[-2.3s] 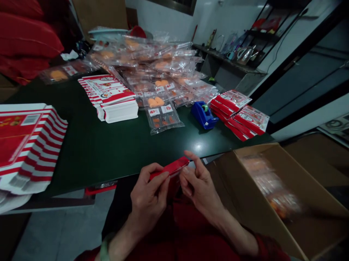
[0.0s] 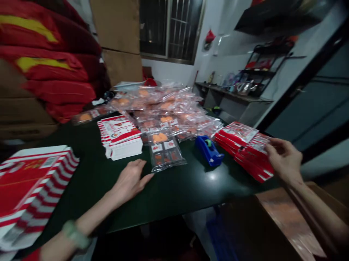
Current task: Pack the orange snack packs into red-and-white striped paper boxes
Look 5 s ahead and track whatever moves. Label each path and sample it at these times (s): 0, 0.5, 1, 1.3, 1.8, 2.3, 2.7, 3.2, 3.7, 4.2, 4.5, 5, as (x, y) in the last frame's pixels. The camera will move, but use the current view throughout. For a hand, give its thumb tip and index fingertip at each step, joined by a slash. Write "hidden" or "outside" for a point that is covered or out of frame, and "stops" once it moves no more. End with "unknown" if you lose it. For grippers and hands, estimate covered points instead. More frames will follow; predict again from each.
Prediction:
red-and-white striped paper box: (119, 130) (119, 130) (119, 130) (119, 130) (117, 131) (116, 131) (107, 130) hidden outside outside outside (121, 249)
clear orange snack pack: (164, 150) (166, 159) (179, 165) (178, 164) (176, 164) (177, 165) (181, 162) stops
left hand: (152, 172)/(148, 167) (150, 155)/(147, 153) (122, 145)/(122, 142) (125, 155)/(119, 143) (130, 151)/(120, 139) (124, 145)/(124, 141) (86, 109)/(85, 119) (117, 208)/(68, 229) outside/(133, 224) outside/(148, 260) outside/(156, 259) (113, 244)/(116, 211)

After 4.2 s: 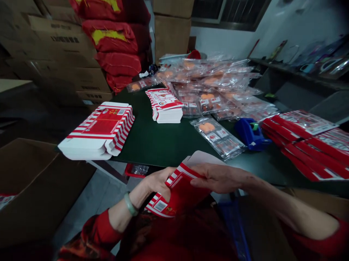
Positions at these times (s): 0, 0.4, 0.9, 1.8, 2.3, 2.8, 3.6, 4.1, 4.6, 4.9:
red-and-white striped paper box: (180, 188) (184, 180) (179, 163) (194, 180) (182, 179) (183, 172) (186, 169) (189, 167) stops
left hand: (170, 205)/(187, 183) (194, 196)/(193, 184) (169, 162)/(168, 148) (182, 173)/(169, 147) (161, 169)/(156, 152) (166, 156)/(168, 157) (172, 155)/(172, 153) (178, 154)/(180, 151) (175, 156)/(178, 156) (173, 159)/(176, 158)
right hand: (190, 184)/(189, 193) (195, 182)/(196, 188) (188, 168)/(190, 152) (217, 171)/(222, 161) (202, 160)/(203, 151) (204, 158)/(200, 157) (210, 158)/(206, 158) (201, 149)/(197, 158) unknown

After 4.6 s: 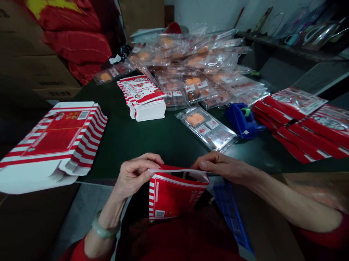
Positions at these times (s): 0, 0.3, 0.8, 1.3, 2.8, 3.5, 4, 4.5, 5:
red-and-white striped paper box: (174, 194) (175, 194) (172, 195) (171, 199) (185, 192) (179, 203) (177, 204) (177, 203) (174, 197)
left hand: (156, 172)/(160, 170) (154, 176)/(158, 173) (156, 179)/(162, 171) (154, 175)/(163, 173) (175, 163)/(176, 157) (175, 176)/(179, 180) (168, 176)/(176, 180) (161, 186)/(173, 181) (165, 177)/(170, 173)

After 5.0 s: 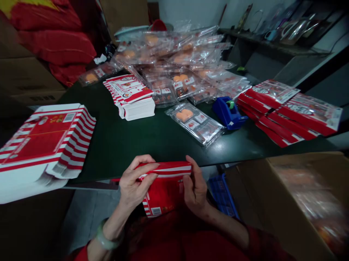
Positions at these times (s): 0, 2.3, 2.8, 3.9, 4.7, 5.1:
red-and-white striped paper box: (165, 188) (169, 180) (177, 183) (198, 190) (144, 187) (136, 203)
left hand: (156, 171)/(160, 167) (159, 171)/(159, 168) (172, 178)/(175, 176) (194, 195)/(200, 192) (100, 164)/(94, 166) (81, 176)/(75, 177)
right hand: (186, 177)/(189, 157) (244, 109)/(241, 111) (231, 154)/(235, 136) (200, 178)/(204, 170) (194, 182)/(197, 169) (192, 191)/(185, 172)

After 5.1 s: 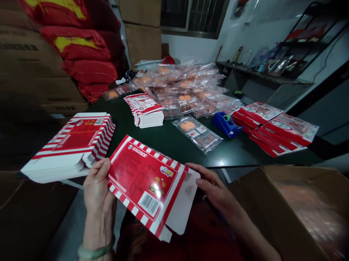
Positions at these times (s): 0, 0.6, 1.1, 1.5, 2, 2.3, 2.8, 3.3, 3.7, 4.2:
red-and-white striped paper box: (150, 185) (164, 171) (168, 184) (179, 190) (183, 193) (180, 193) (178, 203) (166, 187) (149, 180) (160, 189)
clear orange snack pack: (197, 133) (197, 133) (197, 133) (197, 133) (197, 133) (197, 133) (197, 133) (194, 133) (192, 143) (180, 150)
left hand: (112, 160)/(107, 161) (143, 198)/(125, 161) (167, 203)/(165, 164) (166, 211)/(177, 175) (174, 213)/(178, 176) (177, 207)/(169, 167) (178, 198)/(176, 179) (154, 169)/(155, 166) (147, 161)/(147, 162) (153, 171)/(155, 173)

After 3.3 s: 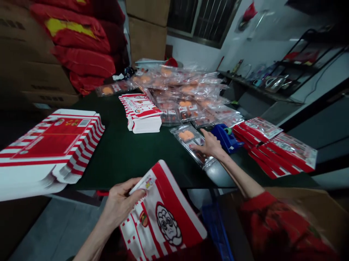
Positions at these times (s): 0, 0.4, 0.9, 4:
red-and-white striped paper box: (158, 216) (137, 209) (150, 221) (131, 237)
clear orange snack pack: (194, 145) (190, 157) (176, 164) (180, 218)
left hand: (145, 191)/(147, 185) (137, 183)/(138, 181) (144, 196)/(145, 195) (122, 212)/(123, 200)
right hand: (191, 147)/(200, 131) (190, 164)/(194, 141) (197, 174)/(191, 154) (184, 205)/(183, 211)

